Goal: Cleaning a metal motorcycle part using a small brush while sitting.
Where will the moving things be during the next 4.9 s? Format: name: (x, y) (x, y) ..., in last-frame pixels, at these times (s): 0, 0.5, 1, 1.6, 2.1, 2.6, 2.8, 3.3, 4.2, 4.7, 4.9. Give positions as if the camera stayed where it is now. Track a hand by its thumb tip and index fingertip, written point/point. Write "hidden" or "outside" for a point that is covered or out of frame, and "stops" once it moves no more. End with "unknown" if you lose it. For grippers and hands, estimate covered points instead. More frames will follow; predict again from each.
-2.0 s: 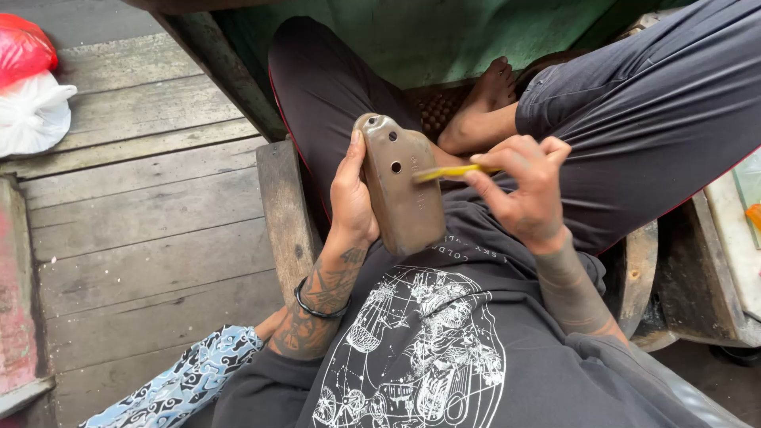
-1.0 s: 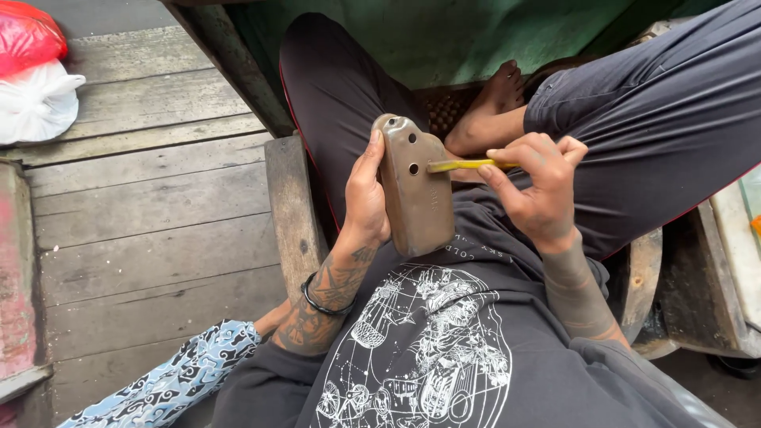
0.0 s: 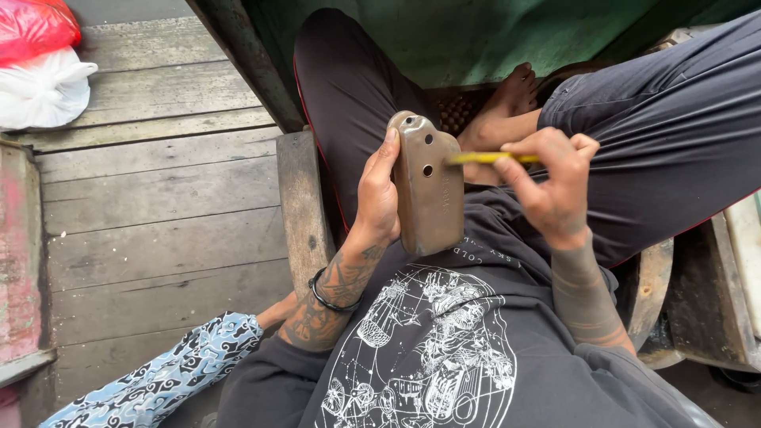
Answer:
brown metal motorcycle cover: (429, 187) (442, 193) (447, 186) (447, 181) (454, 189) (449, 188) (447, 183) (458, 185) (463, 191) stops
small yellow wire brush: (509, 157) (484, 179) (513, 150) (517, 153) (503, 172) (505, 173) (531, 151) (545, 161) (540, 172) (545, 172) (556, 161)
left hand: (397, 130)/(431, 138) (416, 140)/(441, 142) (421, 133)/(446, 143) (423, 133)/(449, 142) (427, 146)/(451, 158) (426, 155)/(446, 161) (434, 152)/(452, 166) (447, 171)/(432, 203) (455, 178)/(439, 209) (459, 180)/(444, 211) (461, 181)/(446, 209)
right hand: (493, 159)/(507, 153) (471, 181)/(483, 170) (502, 150)/(514, 144) (505, 151)/(516, 143) (488, 172)/(502, 163) (493, 174)/(505, 167) (525, 151)/(533, 149) (535, 163)/(541, 156) (528, 174)/(542, 167) (527, 177)/(539, 165) (540, 159)/(551, 154)

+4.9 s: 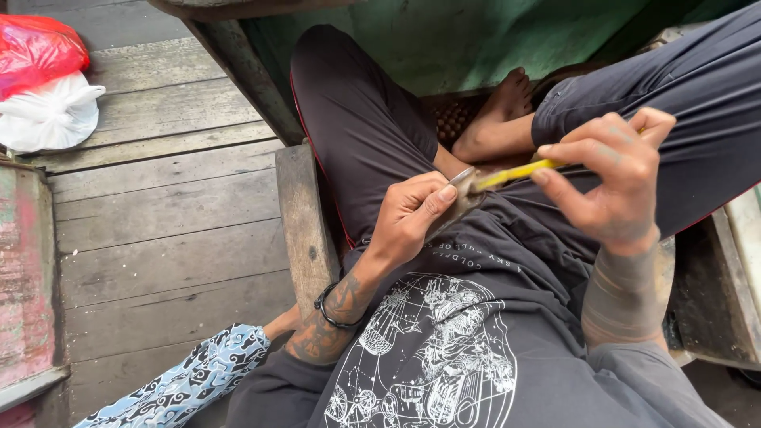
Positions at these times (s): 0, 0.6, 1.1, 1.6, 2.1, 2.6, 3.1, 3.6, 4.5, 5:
brown metal motorcycle cover: (459, 200) (461, 196) (446, 172) (436, 169) (434, 168) (437, 170) (423, 167) (433, 170) (452, 189) (462, 200)
small yellow wire brush: (545, 165) (561, 145) (529, 182) (484, 208) (480, 190) (486, 199) (481, 200) (487, 203) (543, 176) (539, 187)
left hand: (451, 189)/(440, 217) (448, 195)/(448, 219) (440, 192)/(446, 207) (467, 206)/(459, 206) (461, 206)/(454, 207) (462, 203)/(452, 207) (455, 201)/(449, 203) (461, 205)/(455, 210) (443, 211)/(448, 208) (450, 215)/(463, 212)
right hand: (529, 164)/(540, 158) (555, 142)/(566, 142) (537, 186)/(524, 178) (490, 218)/(479, 190) (486, 201)/(475, 177) (483, 208)/(474, 186) (484, 209)/(473, 184) (493, 214)/(483, 189) (549, 177)/(538, 147) (530, 192)/(526, 184)

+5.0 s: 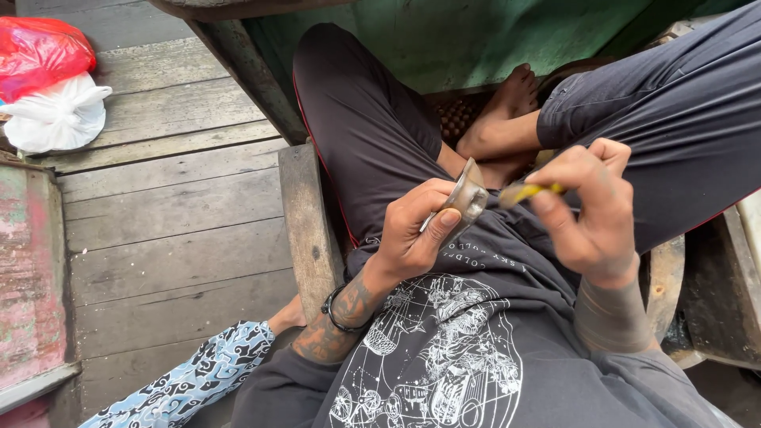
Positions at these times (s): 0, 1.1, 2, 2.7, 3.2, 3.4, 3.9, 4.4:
brown metal motorcycle cover: (466, 200) (476, 196) (484, 209) (482, 206) (481, 205) (482, 206) (481, 209) (453, 223)
small yellow wire brush: (545, 187) (556, 193) (550, 200) (553, 204) (558, 201) (552, 207) (551, 205) (512, 186)
left hand: (454, 215)/(467, 212) (468, 232)/(470, 231) (472, 236)/(466, 238) (475, 235)/(473, 242) (476, 234)/(472, 240) (478, 236)/(472, 241) (474, 232)/(469, 241) (433, 197)/(432, 226)
right hand: (536, 192)/(532, 183) (510, 209)/(530, 207) (506, 227)/(528, 217) (502, 232)/(527, 223) (510, 226)/(534, 219) (501, 232)/(530, 225) (501, 225)/(530, 224) (499, 196)/(480, 173)

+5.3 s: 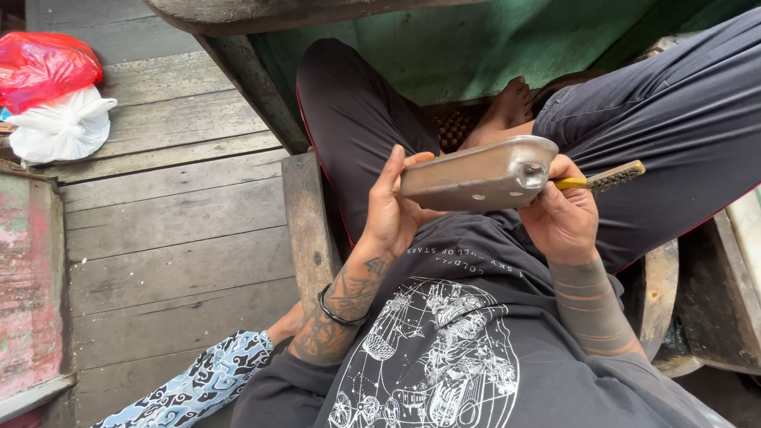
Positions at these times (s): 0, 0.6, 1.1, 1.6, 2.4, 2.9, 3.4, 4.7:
brown metal motorcycle cover: (476, 176) (488, 174) (479, 166) (483, 166) (490, 164) (483, 156) (483, 153) (476, 149)
small yellow wire brush: (577, 183) (598, 166) (619, 168) (610, 171) (575, 178) (514, 197) (567, 169) (550, 166)
left hand: (394, 147)/(429, 157) (425, 170)/(421, 170) (438, 178)/(416, 180) (443, 180)/(411, 193) (448, 179)/(419, 196) (437, 175)/(412, 194) (447, 181)/(416, 196) (460, 196)/(412, 205)
right hand: (544, 188)/(539, 185) (608, 164)/(599, 154) (565, 150)/(581, 167) (558, 155)/(573, 168) (529, 161)/(538, 179) (472, 196)/(481, 204) (524, 152)/(538, 165) (549, 144)/(550, 154)

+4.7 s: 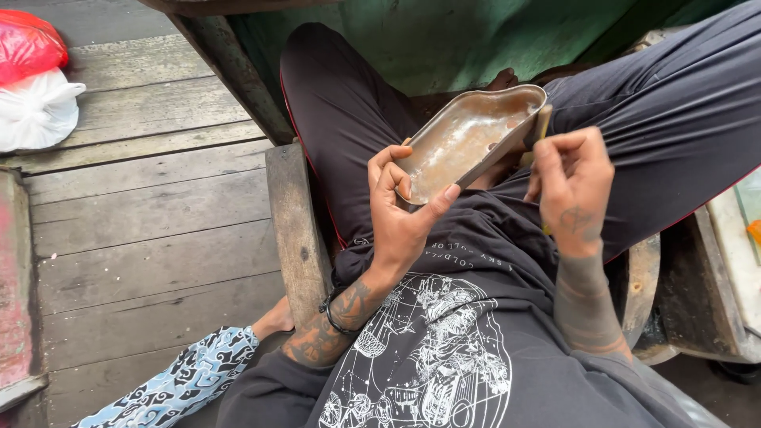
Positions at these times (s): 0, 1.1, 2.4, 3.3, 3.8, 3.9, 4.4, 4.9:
brown metal motorcycle cover: (470, 143) (471, 142) (469, 156) (484, 158) (489, 163) (487, 159) (477, 157) (484, 163)
small yellow wire brush: (543, 160) (495, 202) (547, 156) (531, 175) (520, 184) (564, 165) (585, 154) (552, 178)
left hand: (453, 191)/(403, 200) (446, 189)/(413, 204) (440, 171)/(417, 193) (433, 164)/(425, 194) (428, 166)/(424, 193) (429, 167)/(423, 195) (418, 162)/(410, 194) (417, 164)/(408, 195)
right hand: (543, 138)/(543, 149) (472, 194)/(482, 193) (503, 153)/(514, 153) (486, 177)/(494, 175) (476, 189)/(482, 187) (515, 161)/(525, 165) (544, 140)/(552, 142) (503, 174)/(513, 174)

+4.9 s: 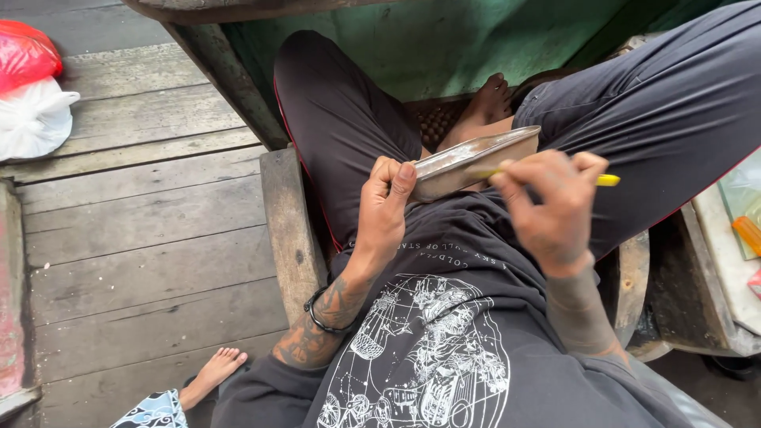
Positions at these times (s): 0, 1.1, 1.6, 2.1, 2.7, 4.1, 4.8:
brown metal motorcycle cover: (473, 164) (466, 148) (466, 150) (462, 134) (454, 138) (455, 143) (443, 152)
small yellow wire brush: (540, 177) (587, 146) (551, 158) (528, 168) (522, 178) (523, 170) (536, 176)
left hand: (408, 166)/(400, 196) (375, 147)/(399, 174) (378, 142)/(420, 164) (373, 146)/(429, 166) (377, 146)/(421, 168) (407, 197)/(433, 194) (416, 198)/(451, 160)
right hand: (492, 174)/(502, 174) (577, 136)/(582, 138) (555, 149)/(558, 148) (503, 157)/(509, 152) (481, 171)/(488, 170) (496, 173)/(505, 161) (492, 181)/(498, 169)

